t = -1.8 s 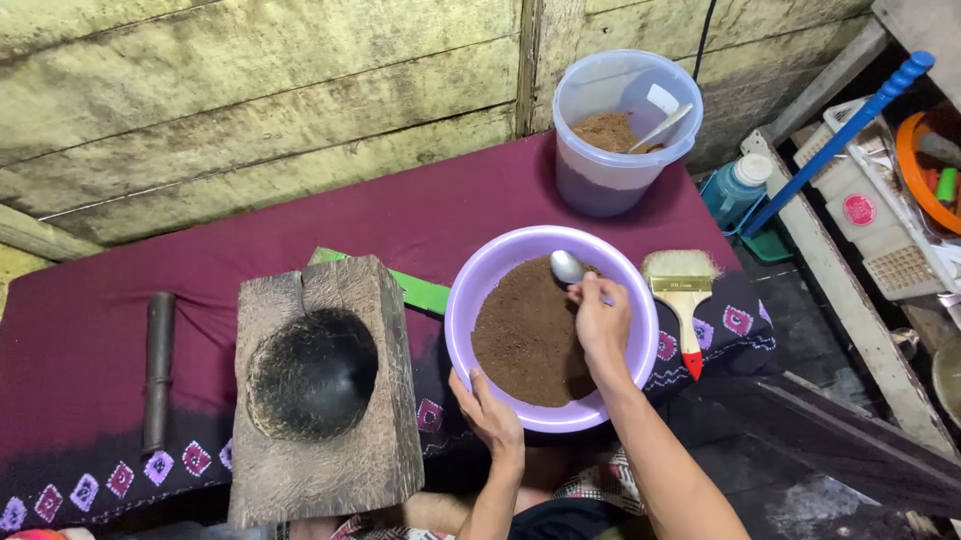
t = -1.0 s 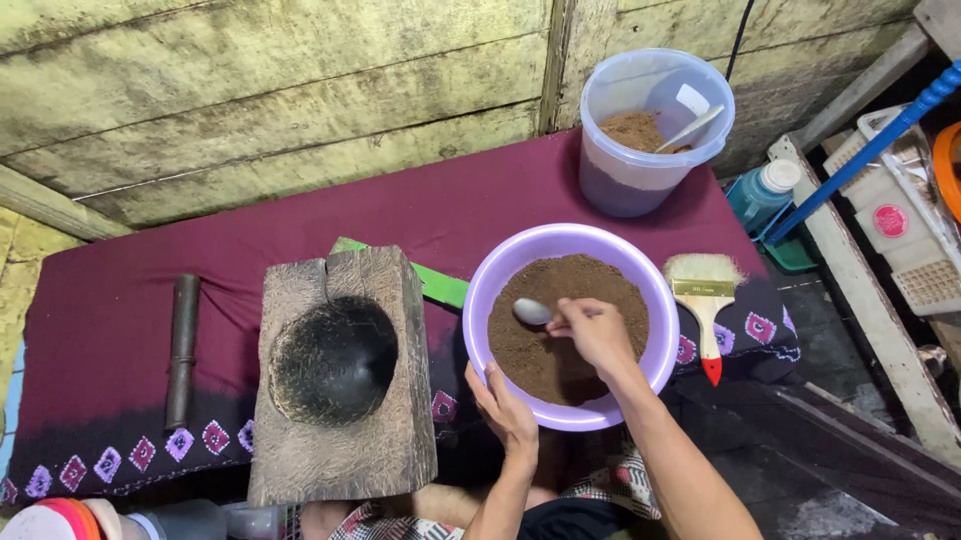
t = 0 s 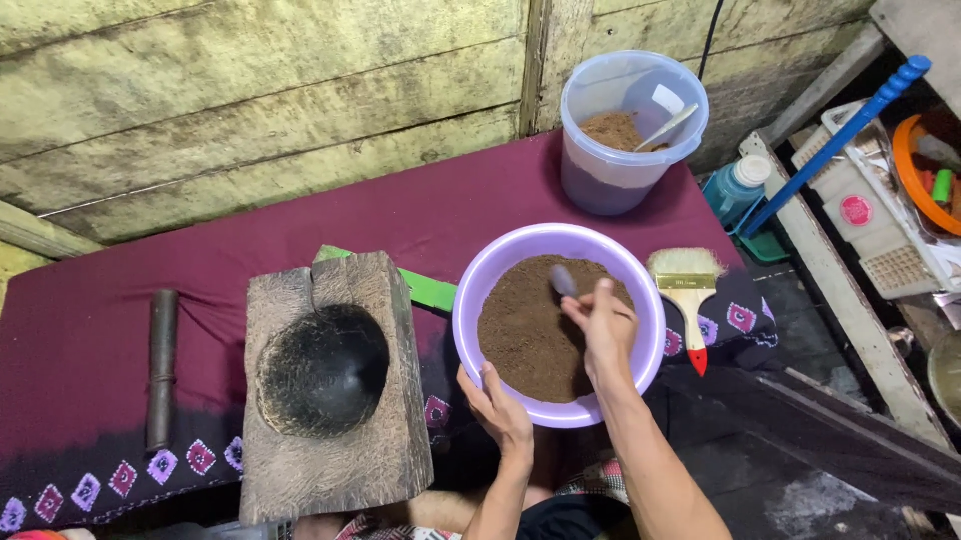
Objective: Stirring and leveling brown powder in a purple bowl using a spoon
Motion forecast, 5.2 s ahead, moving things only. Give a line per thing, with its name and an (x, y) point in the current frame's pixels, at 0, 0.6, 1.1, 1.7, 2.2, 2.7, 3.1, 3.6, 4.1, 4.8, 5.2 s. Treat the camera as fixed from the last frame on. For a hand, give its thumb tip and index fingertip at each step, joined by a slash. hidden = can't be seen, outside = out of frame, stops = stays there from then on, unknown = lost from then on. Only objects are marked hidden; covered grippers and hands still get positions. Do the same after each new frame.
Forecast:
metal spoon: (568, 289) (581, 290) (601, 294) (579, 293) (547, 329) (530, 302) (524, 276) (539, 276) (551, 298) (624, 305) (578, 355)
right hand: (606, 284)/(579, 301) (620, 291)/(591, 305) (628, 298)/(601, 306) (613, 300)/(584, 309) (558, 315)/(557, 315) (539, 281)/(540, 284) (531, 259)/(533, 261) (550, 254)/(552, 261) (552, 273)/(555, 275) (620, 322)/(618, 325) (592, 371)/(588, 386)

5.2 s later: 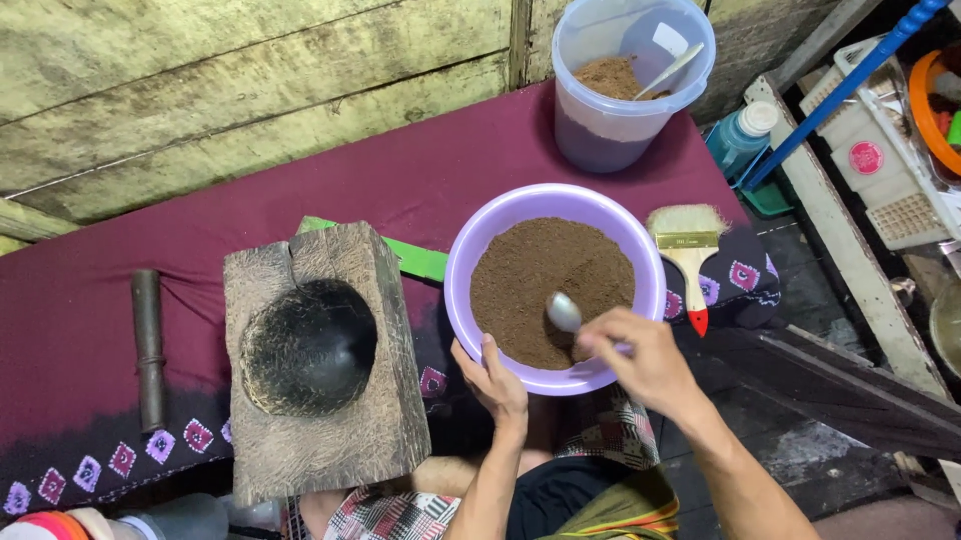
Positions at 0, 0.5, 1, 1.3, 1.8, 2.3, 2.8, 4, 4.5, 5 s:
metal spoon: (572, 321) (561, 344) (616, 282) (613, 278) (603, 327) (608, 254) (611, 260) (598, 312) (546, 298) (515, 319)
right hand: (586, 337)/(583, 352) (573, 357)/(576, 371) (604, 310)/(614, 319) (610, 286)/(615, 302) (590, 358)/(597, 368) (599, 275)/(609, 281) (605, 271)/(612, 288) (582, 289)/(600, 293) (538, 281)/(547, 285) (496, 312)/(516, 311)

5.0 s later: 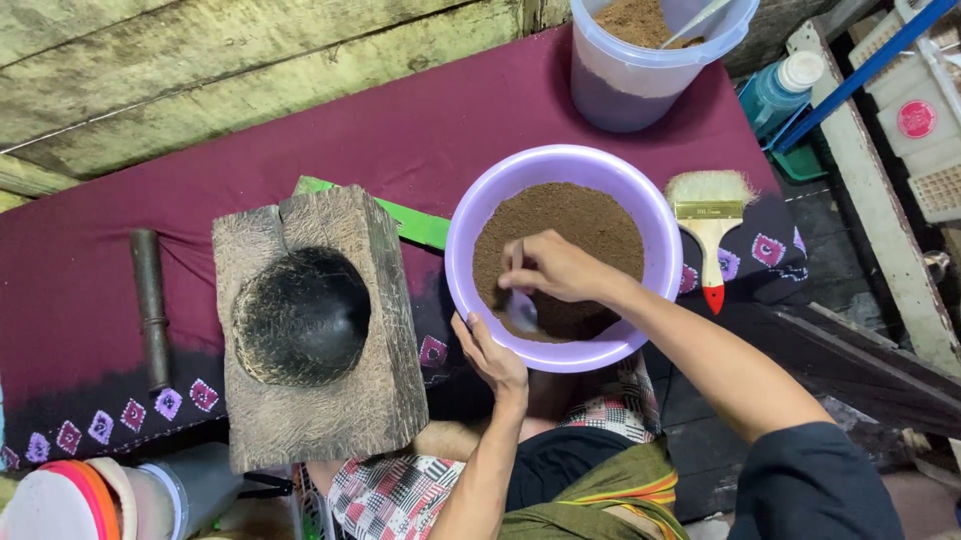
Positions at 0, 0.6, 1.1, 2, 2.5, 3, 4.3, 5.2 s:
metal spoon: (518, 294) (492, 275) (494, 263) (484, 261) (489, 280) (484, 253) (547, 291) (488, 230)
left hand: (478, 313)/(470, 302) (473, 316)/(474, 304) (476, 317)/(478, 304) (468, 322)/(478, 311) (446, 297)/(451, 283) (442, 272)/(455, 265) stops
right hand: (498, 286)/(519, 286) (467, 253)/(482, 254) (478, 239)/(489, 241) (461, 234)/(474, 236) (461, 263)/(475, 261) (459, 223)/(478, 229) (530, 271)/(527, 264) (482, 195)/(491, 207)

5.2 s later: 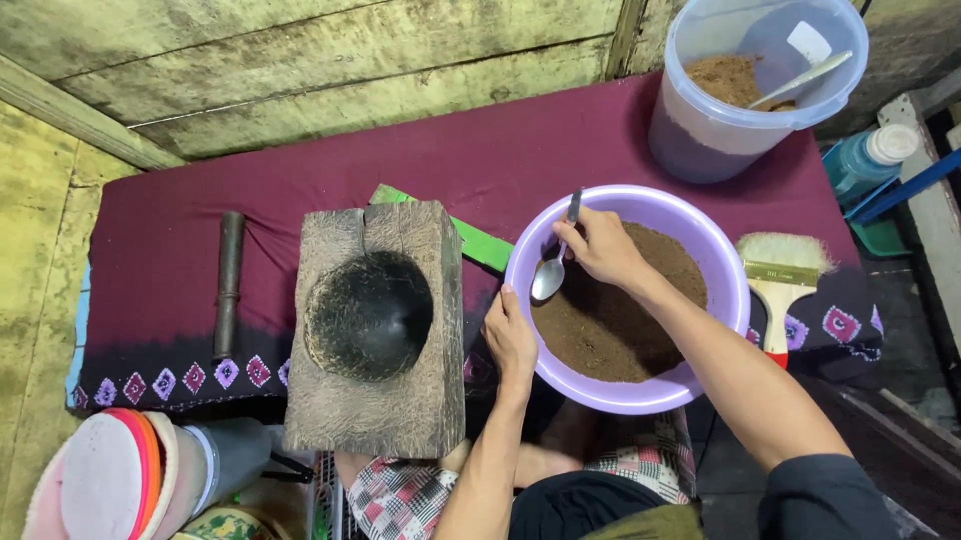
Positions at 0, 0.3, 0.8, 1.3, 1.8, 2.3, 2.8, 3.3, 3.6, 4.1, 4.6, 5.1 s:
metal spoon: (557, 258) (552, 268) (550, 270) (542, 286) (548, 297) (549, 296) (552, 311) (557, 328) (559, 325) (568, 334) (547, 313) (545, 295)
right hand: (557, 224)/(563, 237) (547, 236)/(551, 249) (541, 235)/(548, 249) (527, 257)/(535, 267) (528, 265)/(540, 276) (532, 268)/(548, 279) (528, 289)/(550, 296) (527, 313)/(548, 314) (526, 314)/(553, 310) (535, 325)/(556, 320) (523, 298)/(546, 301) (523, 272)/(539, 281)

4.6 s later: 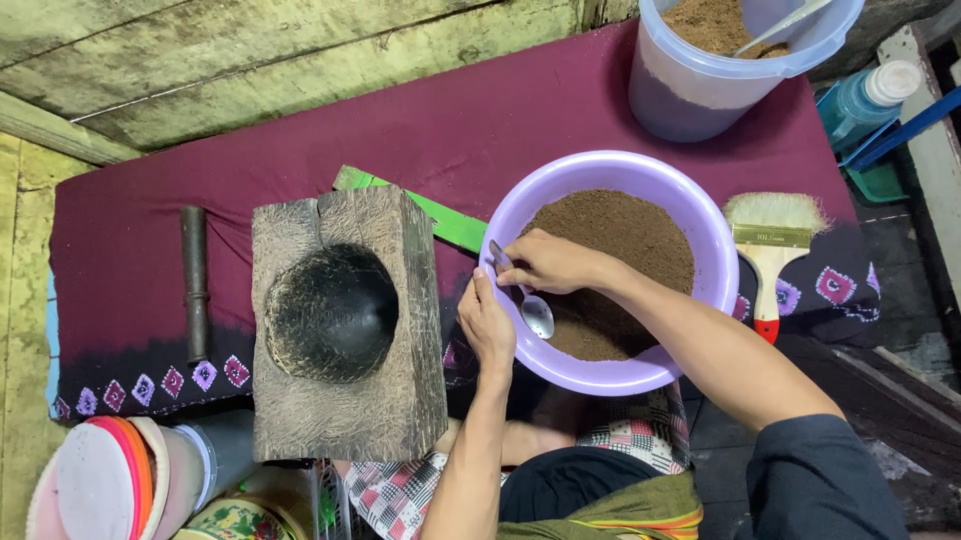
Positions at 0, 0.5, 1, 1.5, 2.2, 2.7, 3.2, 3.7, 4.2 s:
metal spoon: (526, 295) (523, 277) (522, 264) (527, 248) (548, 219) (551, 216) (540, 232) (533, 243) (528, 257)
right hand: (500, 281)/(524, 283) (498, 254)/(517, 262) (505, 233)/(518, 243) (520, 215)/(525, 225) (552, 186)/(554, 198) (557, 182)/(557, 195) (544, 199)/(546, 212) (534, 209)/(538, 222) (522, 224)/(526, 235)

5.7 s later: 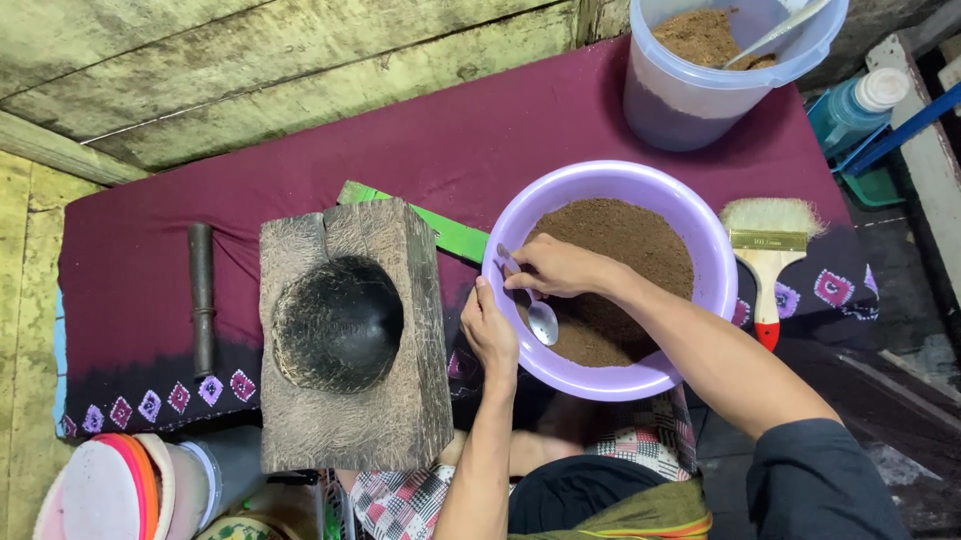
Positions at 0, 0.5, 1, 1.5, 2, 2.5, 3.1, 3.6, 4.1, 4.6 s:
metal spoon: (533, 303) (544, 320) (563, 312) (610, 317) (611, 321) (617, 323) (625, 327) (638, 321) (646, 321) (657, 316)
right hand: (508, 283)/(529, 289) (515, 309)/(539, 309) (540, 297)/(558, 299) (623, 292)/(617, 297) (617, 300)/(612, 301) (623, 300)/(619, 303) (628, 304)/(624, 307) (641, 297)/(639, 301) (640, 300)/(644, 302) (651, 294)/(656, 295)

